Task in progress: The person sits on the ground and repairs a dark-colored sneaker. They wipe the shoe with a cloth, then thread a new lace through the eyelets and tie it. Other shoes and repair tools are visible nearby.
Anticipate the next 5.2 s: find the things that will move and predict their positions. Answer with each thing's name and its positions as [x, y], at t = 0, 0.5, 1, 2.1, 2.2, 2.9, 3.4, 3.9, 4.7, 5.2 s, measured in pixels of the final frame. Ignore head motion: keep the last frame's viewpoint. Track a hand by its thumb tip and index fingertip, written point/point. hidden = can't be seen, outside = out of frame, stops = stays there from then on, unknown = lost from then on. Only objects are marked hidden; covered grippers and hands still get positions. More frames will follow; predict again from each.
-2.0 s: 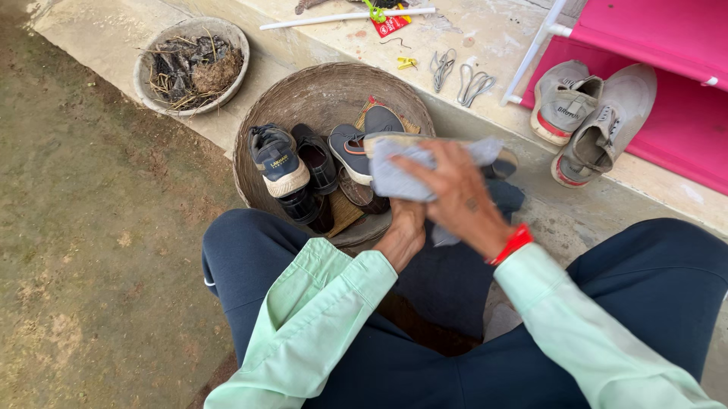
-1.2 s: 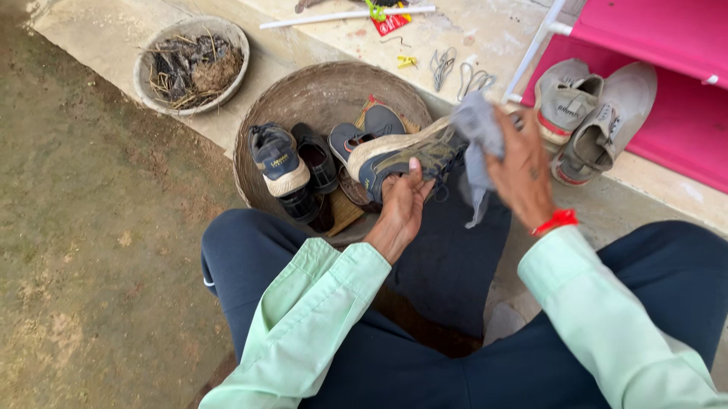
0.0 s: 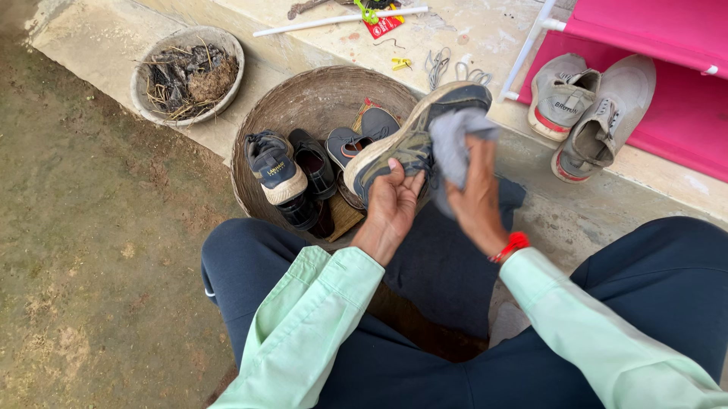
dark sneaker with cream sole: [416, 139] [414, 147] [411, 136] [409, 148] [409, 152] [414, 175] [409, 158] [415, 135] [443, 125] [431, 133]
grey wiping cloth: [454, 145] [435, 154] [409, 162] [439, 174] [427, 152] [424, 166] [462, 219] [454, 228] stops
left hand: [395, 161]/[403, 154] [404, 159]/[411, 160] [423, 193]/[424, 186] [384, 117]/[402, 125] [392, 121]/[403, 117] [420, 161]/[417, 145] [406, 147]/[405, 132] [428, 188]/[424, 164] [439, 180]/[389, 129] [405, 167]/[393, 139]
right hand: [450, 177]/[463, 140] [461, 172]/[460, 134] [465, 177]/[444, 139] [475, 157]/[472, 122] [480, 162]/[466, 132] [462, 174]/[448, 144] [483, 199]/[467, 176] [468, 152]/[464, 144] [460, 175]/[478, 142] [460, 156]/[465, 148]

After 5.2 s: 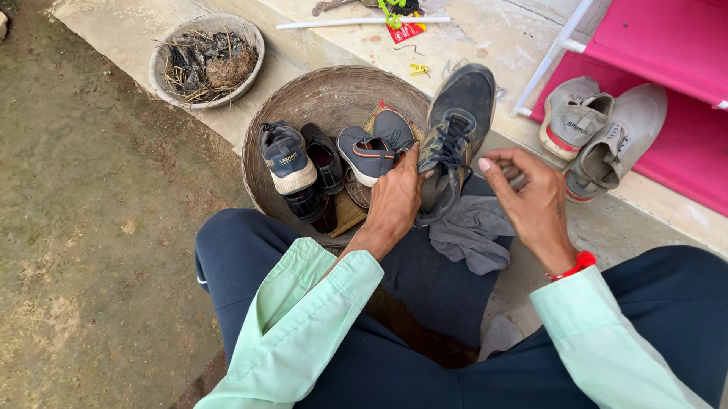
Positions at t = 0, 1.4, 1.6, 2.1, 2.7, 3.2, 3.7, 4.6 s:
dark sneaker with cream sole: [454, 139] [447, 149] [448, 149] [452, 159] [452, 163] [452, 167] [457, 168] [450, 168]
left hand: [424, 171]/[414, 141] [417, 177]/[410, 150] [416, 180]/[412, 149] [423, 184]/[417, 156] [421, 187]/[419, 159] [424, 187]/[417, 162] [430, 189]/[424, 165] [422, 186]/[417, 164]
right hand: [483, 165]/[488, 158] [575, 129]/[549, 139] [547, 139]/[541, 126] [452, 194]/[457, 177] [462, 193]/[470, 183] [532, 147]/[523, 141] [459, 191]/[463, 183] [518, 150]/[567, 97]

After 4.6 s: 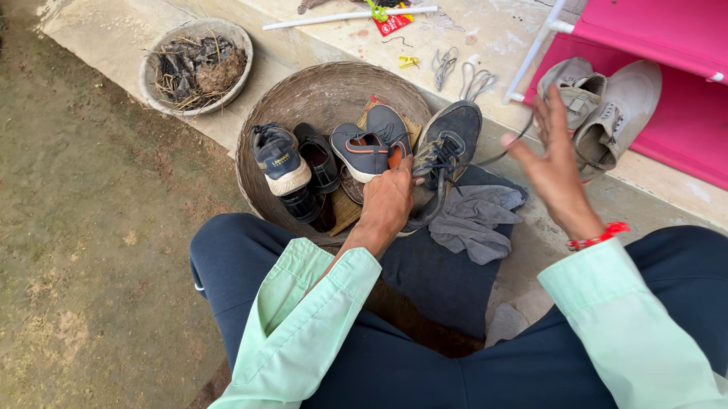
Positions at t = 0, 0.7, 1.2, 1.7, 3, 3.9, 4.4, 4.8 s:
dark sneaker with cream sole: [441, 159] [440, 164] [445, 173] [448, 170] [453, 148] [457, 153] stops
left hand: [414, 180]/[408, 158] [419, 182]/[409, 167] [428, 190]/[418, 180] [426, 180]/[411, 149] [421, 162]/[416, 148] [412, 177]/[424, 150] [413, 179]/[422, 154] [417, 186]/[427, 158]
right hand: [506, 137]/[552, 80] [471, 168]/[459, 166] [455, 181]/[460, 173] [450, 192]/[470, 174] [471, 153]/[464, 153] [453, 175]/[455, 172] stops

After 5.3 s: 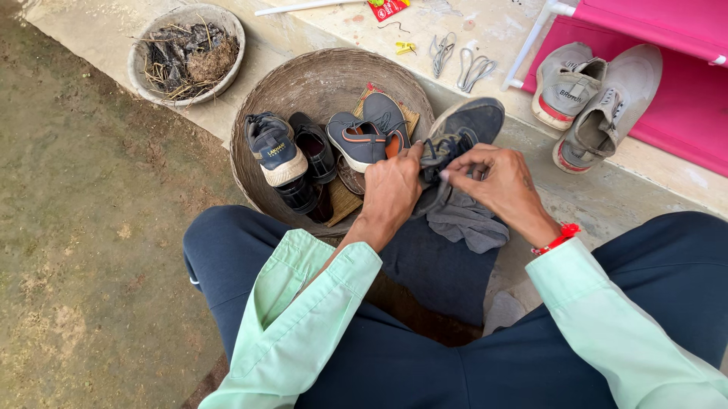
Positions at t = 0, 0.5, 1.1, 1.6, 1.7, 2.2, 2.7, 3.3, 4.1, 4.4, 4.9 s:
dark sneaker with cream sole: [453, 144] [457, 150] [455, 154] [451, 157] [449, 150] [451, 154] [447, 158] [454, 171] [457, 198] [447, 180] [447, 167]
left hand: [409, 172]/[417, 144] [416, 171]/[423, 148] [418, 182]/[419, 157] [419, 167]/[422, 155] [412, 166]/[413, 156] [411, 173]/[413, 157] [413, 175]/[413, 161] [420, 180]/[422, 175] [421, 199]/[419, 191] [422, 181]/[419, 179] [422, 173]/[416, 173]
right hand: [448, 178]/[451, 169] [448, 169]/[451, 165] [440, 192]/[450, 182] [459, 152]/[464, 148] [448, 168]/[456, 162] [442, 178]/[446, 174] [444, 173]/[452, 168] [475, 134]/[469, 138] [512, 136]/[534, 83] [453, 176]/[456, 167] [437, 180]/[447, 171]

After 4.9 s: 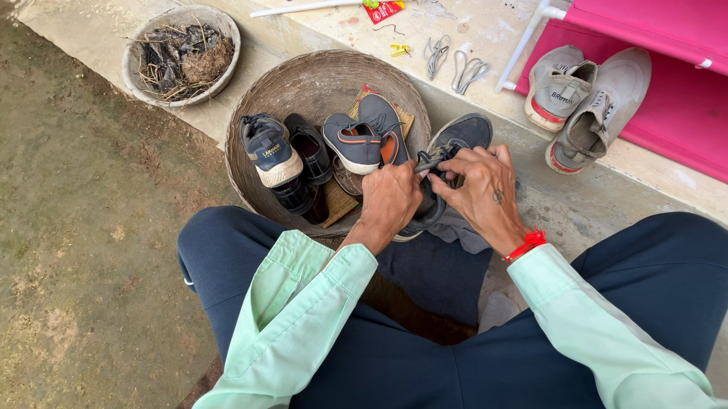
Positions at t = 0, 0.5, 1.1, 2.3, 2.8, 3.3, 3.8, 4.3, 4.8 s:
dark sneaker with cream sole: [442, 167] [447, 166] [449, 149] [433, 137] [435, 139] [437, 136] [449, 139] [451, 142] [450, 150]
left hand: [418, 173]/[412, 173] [425, 172]/[418, 173] [414, 162]/[414, 158] [398, 147]/[394, 149] [403, 149]/[397, 150] [400, 148]/[397, 145] [403, 159]/[411, 144] [410, 162]/[414, 145] [410, 152]/[410, 151]
right hand: [433, 180]/[443, 171] [440, 178]/[454, 178] [434, 182]/[448, 178] [445, 207]/[456, 202] [433, 213]/[429, 207] [443, 182]/[440, 181] [448, 161]/[452, 158] [444, 165]/[449, 151] [443, 175]/[440, 168]

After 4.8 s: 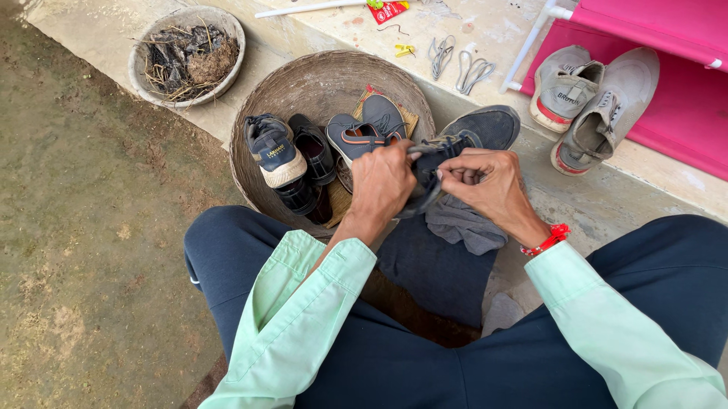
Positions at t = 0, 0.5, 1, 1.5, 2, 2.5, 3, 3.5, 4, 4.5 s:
dark sneaker with cream sole: [453, 151] [452, 155] [450, 151] [449, 151] [446, 153] [451, 157] [438, 150] [450, 158] [440, 151] [444, 153]
left hand: [412, 153]/[412, 152] [414, 165]/[411, 160] [406, 165]/[405, 159] [407, 165]/[407, 159] [397, 161]/[398, 156] [408, 167]/[408, 163] [394, 163]/[395, 156] [408, 163]/[406, 162] [396, 161]/[397, 156] [402, 151]/[397, 152]
right hand: [445, 176]/[442, 169] [434, 178]/[443, 180] [432, 178]/[429, 174] [436, 163]/[427, 167] [425, 198]/[420, 200] [437, 170]/[432, 172] [427, 185]/[423, 186] [432, 172]/[429, 175] [428, 172]/[429, 164] [423, 189]/[420, 186]

